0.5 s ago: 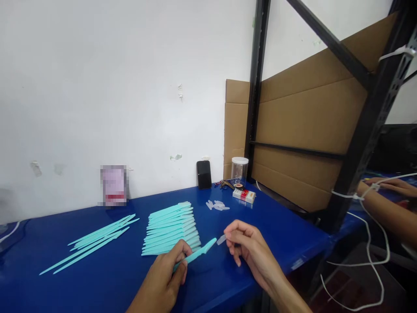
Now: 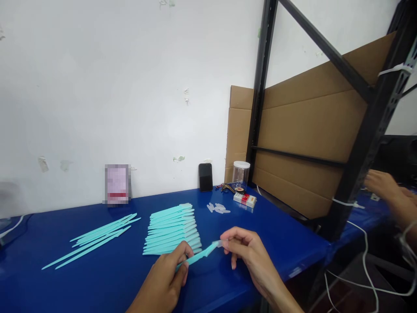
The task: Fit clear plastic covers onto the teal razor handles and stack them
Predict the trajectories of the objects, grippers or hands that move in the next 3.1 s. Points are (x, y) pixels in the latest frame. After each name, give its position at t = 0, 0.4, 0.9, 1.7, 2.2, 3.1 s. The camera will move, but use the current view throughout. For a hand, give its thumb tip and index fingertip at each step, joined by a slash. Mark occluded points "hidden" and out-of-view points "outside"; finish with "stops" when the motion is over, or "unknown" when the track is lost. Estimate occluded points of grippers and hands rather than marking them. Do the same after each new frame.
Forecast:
teal razor handle: (199, 256) (198, 257) (201, 259) (167, 223) (174, 211) (173, 209)
clear plastic cover: (221, 243) (224, 244) (219, 249) (188, 212) (190, 205) (190, 205)
left hand: (191, 258)/(193, 265) (191, 258)/(193, 265) (191, 261)/(195, 268) (162, 228)/(164, 227) (168, 216)/(172, 216) (163, 213)/(167, 213)
right hand: (221, 240)/(220, 241) (226, 231)/(230, 244) (222, 237)/(223, 243) (227, 229)/(226, 243) stops

